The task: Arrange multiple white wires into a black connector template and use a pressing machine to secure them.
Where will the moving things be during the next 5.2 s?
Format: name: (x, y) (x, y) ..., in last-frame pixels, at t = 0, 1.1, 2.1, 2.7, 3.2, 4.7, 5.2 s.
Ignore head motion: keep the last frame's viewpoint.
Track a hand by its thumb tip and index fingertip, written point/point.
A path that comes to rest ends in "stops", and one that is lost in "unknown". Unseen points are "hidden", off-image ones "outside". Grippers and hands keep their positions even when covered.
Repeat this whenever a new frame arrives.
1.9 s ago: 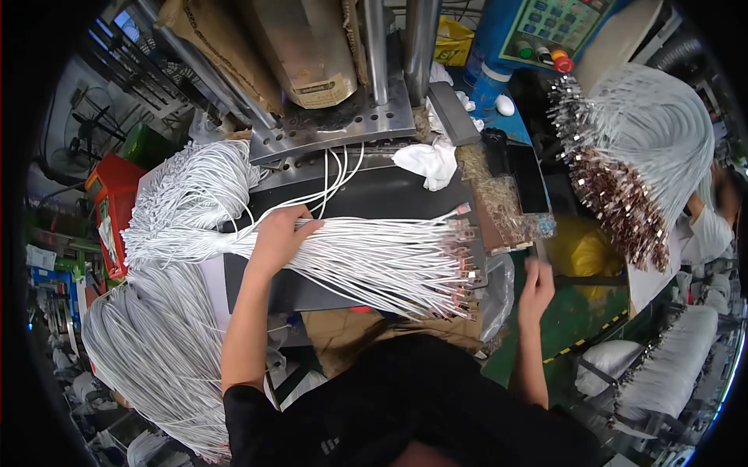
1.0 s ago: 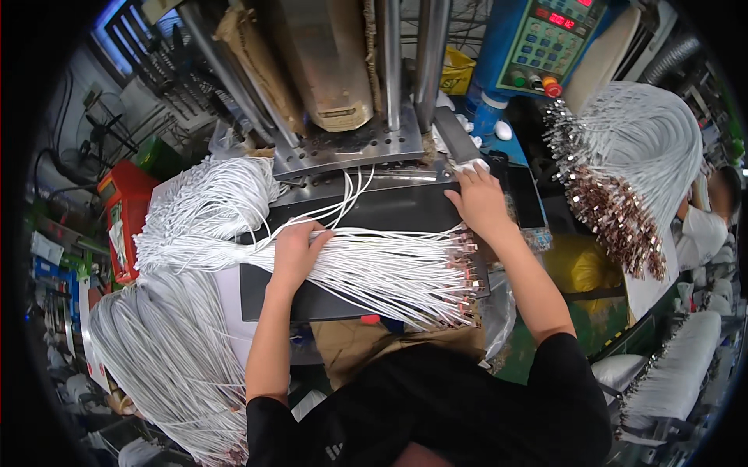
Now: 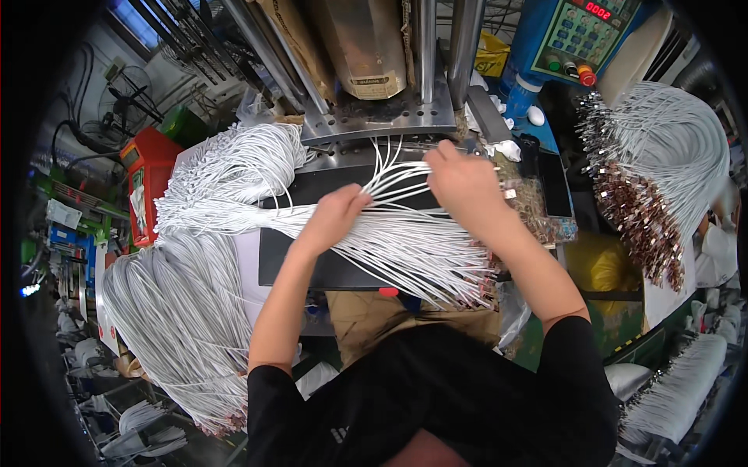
dark metal connector template bar: (417, 147) (417, 147) (426, 160) (423, 161) (424, 171) (443, 170) (440, 169)
bunch of four white cables: (403, 179) (431, 221) (408, 207) (416, 212) (412, 211) (418, 214) (420, 213)
left hand: (367, 200)/(363, 202) (428, 227)/(438, 240) (418, 182)/(421, 183) (432, 196)/(432, 200) (425, 184)/(430, 195) stops
right hand: (432, 180)/(435, 165) (430, 226)/(422, 211) (448, 170)/(446, 155) (435, 169)/(431, 168) (435, 181)/(428, 174) (439, 187)/(438, 181) (437, 187)/(438, 181)

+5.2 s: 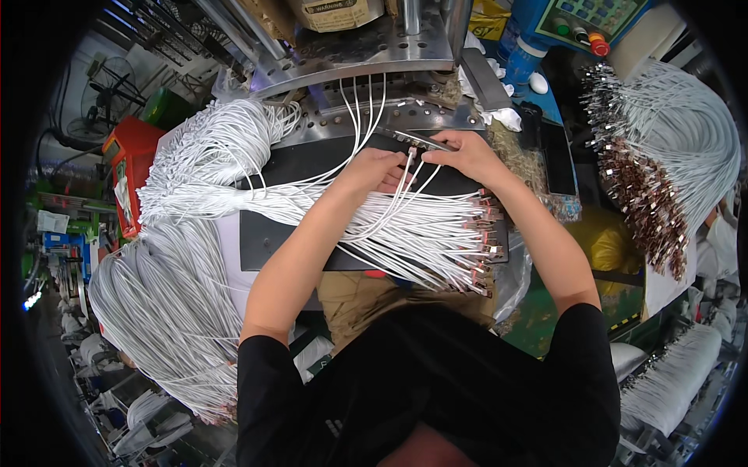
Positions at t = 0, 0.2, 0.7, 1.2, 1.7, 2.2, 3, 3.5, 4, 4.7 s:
dark metal connector template bar: (423, 141) (425, 137) (417, 142) (400, 151) stops
dark metal connector template bar: hidden hidden hidden hidden hidden (391, 117) (416, 125) stops
bunch of four white cables: (365, 119) (365, 119) (365, 119) (348, 88) (363, 109) hidden hidden hidden hidden hidden
bunch of four white cables: (403, 189) (405, 186) (408, 188) (411, 190) (411, 190) (409, 194) (372, 84) (364, 114) (370, 113) (362, 124)
white plastic runner scrap: hidden hidden hidden hidden (396, 91) (393, 134) (399, 137) stops
left hand: (407, 151)/(412, 167) (399, 152)/(403, 167) (400, 159)/(401, 174) (377, 102)/(363, 102) (381, 142)/(373, 138) (390, 202)/(392, 188) (389, 103)/(379, 109) (352, 97)/(345, 83) (357, 88)/(351, 63) (353, 127)/(345, 114)
right hand: (425, 158)/(426, 151) (433, 155)/(432, 146) (434, 163)/(433, 151) (416, 87)/(413, 74) (397, 50)/(405, 38) (438, 122)/(441, 102) (399, 27)/(408, 24) (370, 91)/(373, 66) (380, 84)/(385, 66) (416, 91)/(415, 78)

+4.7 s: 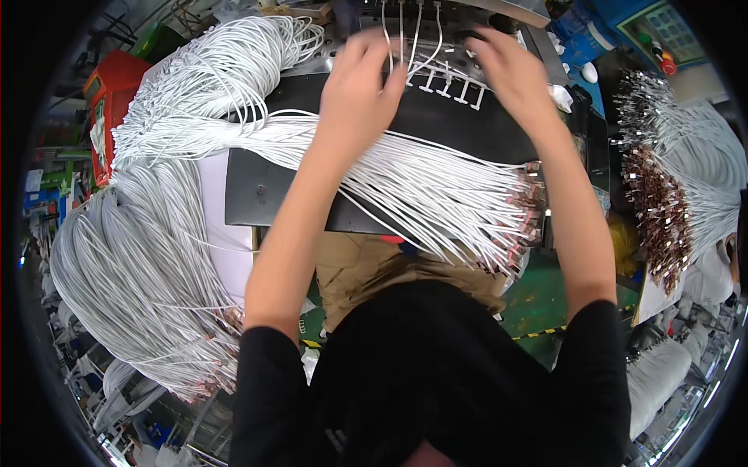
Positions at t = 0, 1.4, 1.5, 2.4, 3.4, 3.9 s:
large tied bundle of white cables: (401, 183) (401, 183) (401, 183) (410, 162) (438, 182) (485, 202)
bunch of four white cables: hidden hidden hidden hidden (442, 127) (466, 119)
left hand: (406, 63)/(397, 46) (326, 237)/(341, 246) (335, 239)/(346, 247) (325, 66)/(317, 84) (432, 129)/(425, 125) (422, 125)/(411, 138)
right hand: (481, 45)/(479, 30) (504, 261)/(498, 255) (547, 242)/(538, 250) (554, 253)/(553, 249) (460, 140)/(459, 119) (513, 127)/(511, 112)

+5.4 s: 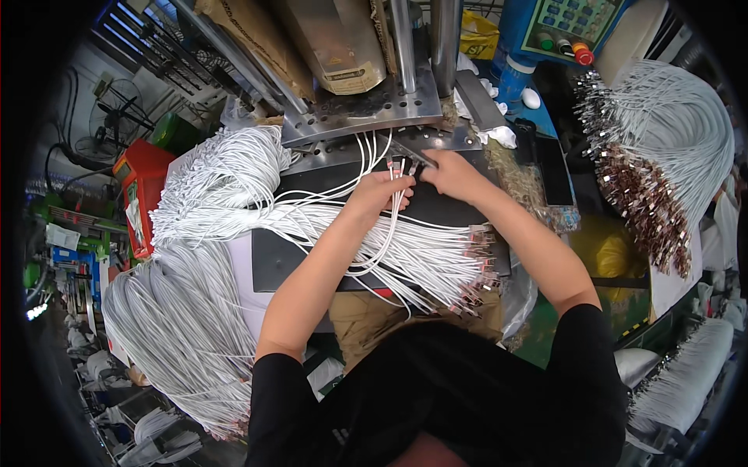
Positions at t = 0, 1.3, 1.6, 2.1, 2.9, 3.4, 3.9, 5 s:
dark metal connector template bar: (413, 153) (418, 164) (425, 166) (429, 161) (418, 177) stops
bunch of four white cables: (370, 155) (370, 155) (370, 155) (370, 155) (368, 123) (170, 145) hidden hidden
bunch of four white cables: (396, 202) (402, 209) (404, 213) (409, 208) (419, 218) (419, 218) (418, 214) (376, 146)
white plastic runner scrap: hidden hidden hidden hidden hidden hidden (398, 162) (382, 163)
left hand: (410, 179)/(412, 184) (414, 181)/(414, 188) (414, 188)/(409, 197) (398, 178)/(402, 189) (377, 130)/(384, 146) (172, 150)/(190, 144) (414, 242)/(412, 232) (364, 129)/(357, 121)
right hand: (425, 174)/(420, 174) (422, 176)/(424, 171) (429, 185)/(429, 176) (434, 178)/(436, 173) (395, 82)/(398, 69) (396, 87)/(400, 76) (443, 159)/(439, 147) (374, 116)/(376, 97)

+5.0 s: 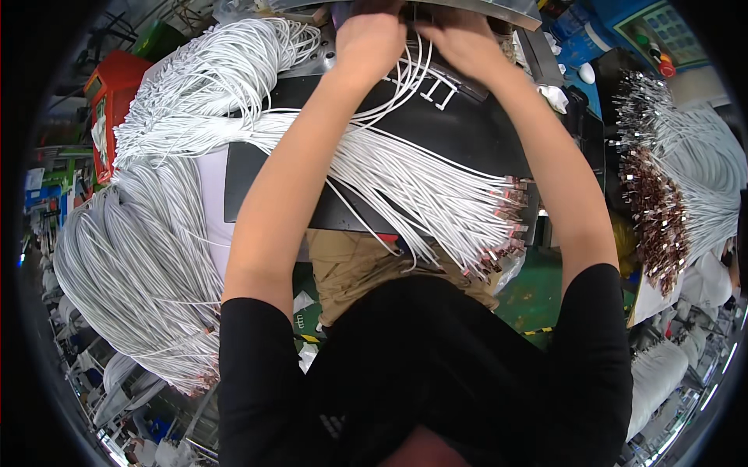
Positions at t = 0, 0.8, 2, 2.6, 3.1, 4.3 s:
large tied bundle of white cables: (397, 179) (397, 179) (397, 179) (397, 179) (394, 163) (414, 186)
left hand: (401, 36)/(392, 27) (369, 183)/(376, 206) (313, 224)/(322, 233) (455, 194)/(454, 145) (321, 106)/(318, 92) (371, 116)/(361, 116)
right hand: (421, 23)/(427, 5) (591, 144)/(584, 127) (479, 260)/(483, 247) (455, 115)/(451, 100) (531, 265)/(522, 261) (489, 125)/(493, 101)

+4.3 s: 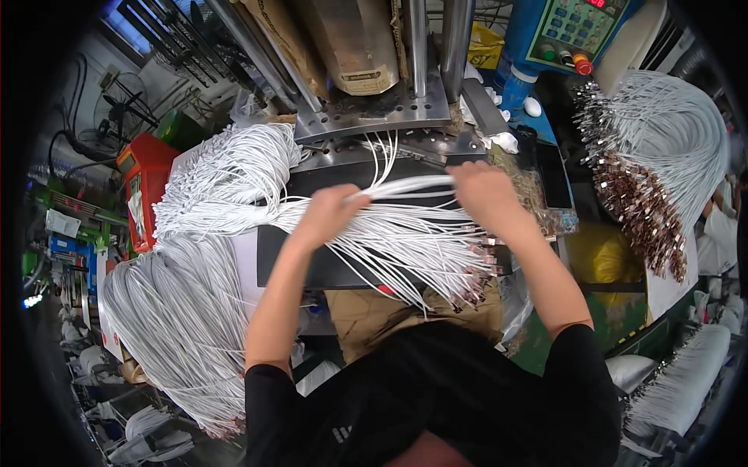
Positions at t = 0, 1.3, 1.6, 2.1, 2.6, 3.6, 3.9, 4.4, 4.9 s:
dark metal connector template bar: (409, 154) (409, 154) (409, 154) (407, 153) (418, 164) (437, 160) (435, 163) (434, 171) (430, 174)
bunch of four white cables: (407, 186) (433, 228) (404, 211) (395, 201) (405, 212) (406, 210) (409, 210) (416, 214) (413, 215)
left hand: (361, 200)/(354, 201) (423, 231)/(432, 247) (420, 183)/(433, 189) (399, 166)/(405, 167) (424, 190)/(423, 194) (414, 176)/(423, 188) (414, 174)/(423, 189) (422, 181)/(422, 191) (415, 182)/(414, 198)
right hand: (451, 187)/(451, 166) (437, 205)/(427, 190) (416, 181)/(408, 174) (420, 165)/(417, 142) (435, 165)/(423, 167) (438, 177)/(437, 171) (439, 179)/(440, 174) (439, 190)/(439, 177) (439, 193)/(440, 184)

